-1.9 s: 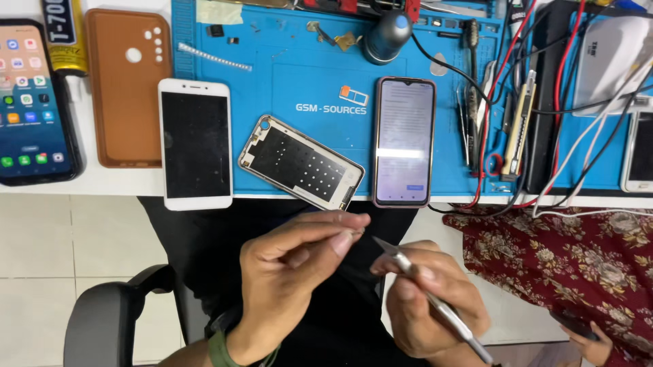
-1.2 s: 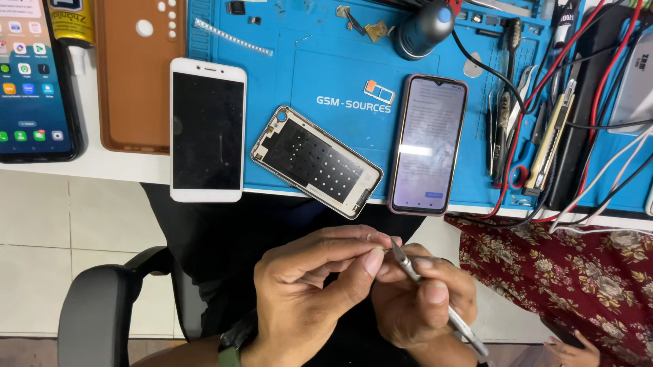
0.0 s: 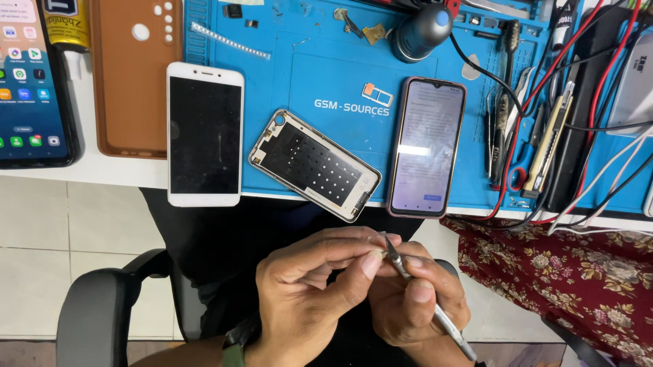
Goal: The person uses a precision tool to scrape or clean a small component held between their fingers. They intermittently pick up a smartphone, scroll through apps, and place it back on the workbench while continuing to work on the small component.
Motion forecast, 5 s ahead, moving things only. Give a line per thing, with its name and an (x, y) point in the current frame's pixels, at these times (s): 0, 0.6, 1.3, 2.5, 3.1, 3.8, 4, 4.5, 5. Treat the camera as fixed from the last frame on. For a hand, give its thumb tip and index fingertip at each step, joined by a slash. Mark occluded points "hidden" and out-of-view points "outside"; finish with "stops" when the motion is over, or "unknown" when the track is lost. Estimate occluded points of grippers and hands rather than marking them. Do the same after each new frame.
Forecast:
silver precision craft knife: (430, 300) (432, 311) (435, 320) (430, 324) (434, 324) (446, 324) (439, 321) (439, 324) (442, 327)
tiny thin metal phone component: (385, 252) (390, 261) (394, 265) (391, 265) (395, 268) (400, 269) (397, 266) (399, 269) (403, 273)
left hand: (378, 264)/(384, 260) (384, 272)/(389, 268) (392, 276)/(393, 269) (390, 278)/(393, 269) (394, 281)/(396, 271) (396, 279)/(398, 273) (396, 277)/(397, 270) (397, 278)/(400, 273) (400, 283)/(403, 278)
right hand: (425, 295)/(413, 271) (431, 304)/(418, 280) (434, 315)/(423, 286) (430, 317)/(417, 291) (433, 319)/(423, 294) (446, 319)/(432, 296) (439, 317)/(426, 289) (439, 320)/(427, 294) (441, 322)/(431, 296)

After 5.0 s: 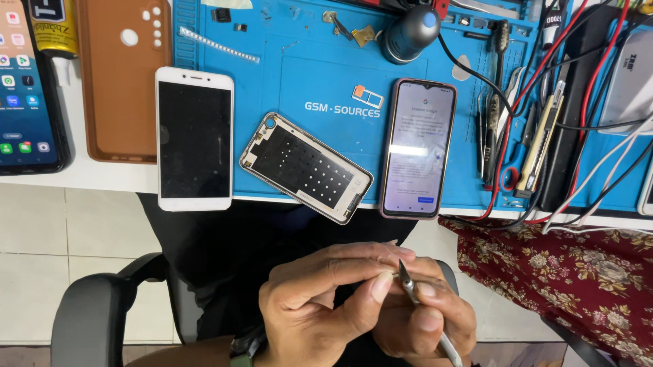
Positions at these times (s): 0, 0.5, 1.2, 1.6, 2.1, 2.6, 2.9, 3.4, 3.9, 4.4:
silver precision craft knife: (437, 327) (434, 327) (434, 327) (430, 326) (435, 328) (470, 313) (471, 317) (465, 311) (413, 309) (455, 256)
tiny thin metal phone component: (395, 274) (394, 272) (395, 272) (390, 270) (388, 269) (403, 277) (406, 283) (403, 268) (371, 258) (347, 229)
left hand: (392, 283)/(396, 278) (391, 282)/(395, 274) (391, 282)/(397, 275) (388, 280)/(392, 271) (386, 280)/(390, 272) (393, 287)/(395, 284) (402, 295)/(401, 290) (395, 287)/(397, 277) (365, 270)/(370, 266) (336, 242)/(341, 241)
right hand: (436, 323)/(425, 296) (435, 321)/(423, 294) (435, 322)/(424, 296) (431, 320)/(417, 296) (434, 326)/(416, 297) (418, 299)/(449, 300) (422, 298)/(451, 304) (413, 279)/(453, 294) (375, 287)/(388, 288) (446, 241)/(438, 221)

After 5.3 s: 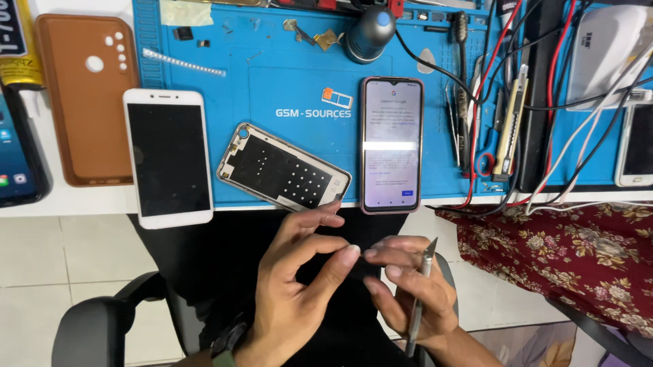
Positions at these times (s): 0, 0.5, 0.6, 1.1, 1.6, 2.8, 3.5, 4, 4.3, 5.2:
silver precision craft knife: (419, 298) (424, 293) (425, 295) (424, 306) (392, 350) (388, 346) (388, 348) (390, 350) (386, 350) (384, 352)
tiny thin metal phone component: (361, 254) (361, 264) (363, 266) (358, 272) (340, 285) (337, 298) stops
left hand: (353, 257)/(352, 260) (347, 273)/(350, 273) (352, 277)/(352, 275) (349, 279)/(347, 276) (338, 288)/(331, 284) (335, 302)/(327, 295) (340, 302)/(332, 299) stops
right hand: (370, 287)/(393, 278) (385, 275)/(404, 272) (385, 276)/(403, 275) (387, 285)/(411, 281) (380, 342)/(390, 325) (379, 341)/(387, 321) (380, 343)/(387, 326) (386, 344)/(388, 326) (378, 343)/(383, 327) (374, 344)/(376, 329)

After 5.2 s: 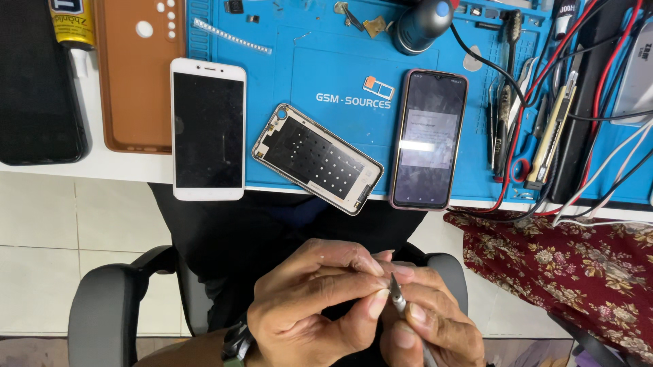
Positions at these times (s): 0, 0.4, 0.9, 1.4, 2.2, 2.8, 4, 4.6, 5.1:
silver precision craft knife: (421, 345) (427, 346) (431, 344) (431, 343) (551, 295) (502, 248) (566, 357) (526, 357) (568, 276)
tiny thin metal phone component: (390, 291) (394, 293) (397, 293) (398, 290) (389, 279) (378, 249) (462, 310) (449, 252) (449, 242)
left hand: (388, 292)/(384, 286) (391, 297)/(387, 290) (392, 299)/(388, 290) (391, 295)/(388, 288) (379, 285)/(378, 281) (369, 257)/(367, 252) (450, 327)/(449, 326) (471, 330)/(472, 293) (435, 282)/(444, 253)
right hand: (410, 336)/(415, 321) (417, 338)/(425, 322) (424, 337)/(429, 323) (419, 333)/(427, 322) (545, 294)/(549, 262) (491, 235)/(483, 207) (482, 316)/(566, 332) (445, 298)/(510, 328) (475, 241)/(523, 239)

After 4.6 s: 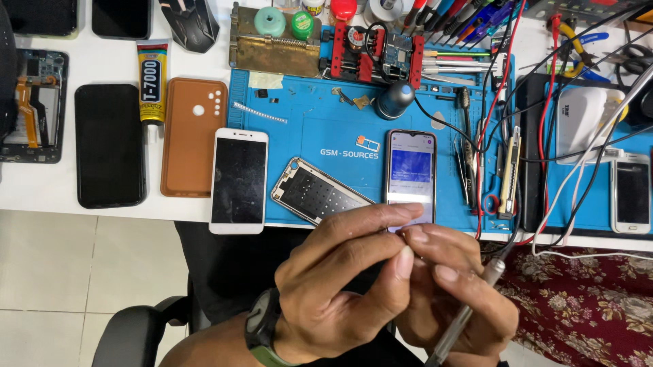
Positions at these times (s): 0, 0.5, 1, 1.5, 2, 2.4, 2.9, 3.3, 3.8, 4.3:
silver precision craft knife: (465, 311) (483, 251) (480, 263) (459, 317) (443, 310) (442, 315) (444, 310) (445, 313) stops
tiny thin metal phone component: (401, 234) (402, 230) (405, 232) (409, 241) (418, 250) (416, 249) (417, 252) (418, 255) stops
left hand: (402, 259)/(409, 249) (387, 244)/(396, 233) (399, 243)/(400, 229) (399, 253)/(401, 249) (413, 260)/(412, 255) (412, 260)/(412, 253) (412, 262)/(413, 256) stops
right hand: (412, 280)/(450, 288) (424, 235)/(454, 230) (428, 238)/(455, 244) (452, 311)/(472, 296) (430, 306)/(447, 291) (426, 306)/(442, 285) (432, 310)/(446, 291) (434, 310)/(447, 292) stops

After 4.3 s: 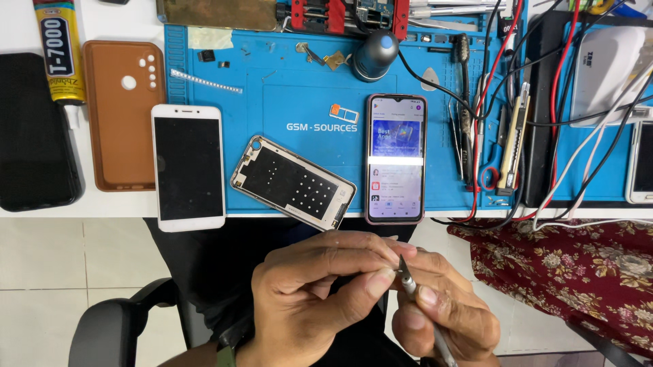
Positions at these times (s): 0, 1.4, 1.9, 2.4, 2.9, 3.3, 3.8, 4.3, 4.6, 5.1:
silver precision craft knife: (433, 325) (442, 273) (442, 204) (427, 153) (403, 309) (391, 315) (458, 335) outside (461, 213) (433, 150)
tiny thin metal phone component: (397, 270) (352, 245) (257, 229) (291, 239) (329, 250) (336, 274) (371, 316) outside (302, 253) (274, 212)
left hand: (391, 281)/(390, 273) (345, 256)/(346, 249) (254, 242)/(256, 243) (262, 246)/(249, 255) (323, 264)/(306, 247) (329, 285)/(319, 272) (345, 346)/(334, 331) outside (297, 266)/(288, 255) (271, 222)/(276, 219)
right hand: (415, 315)/(436, 300) (429, 268)/(420, 246) (418, 182)/(420, 176) (404, 140)/(410, 134) (360, 300)/(385, 292) (349, 290)/(384, 294) (384, 321)/(444, 327) outside (432, 187)/(428, 181) (379, 206)/(375, 187)

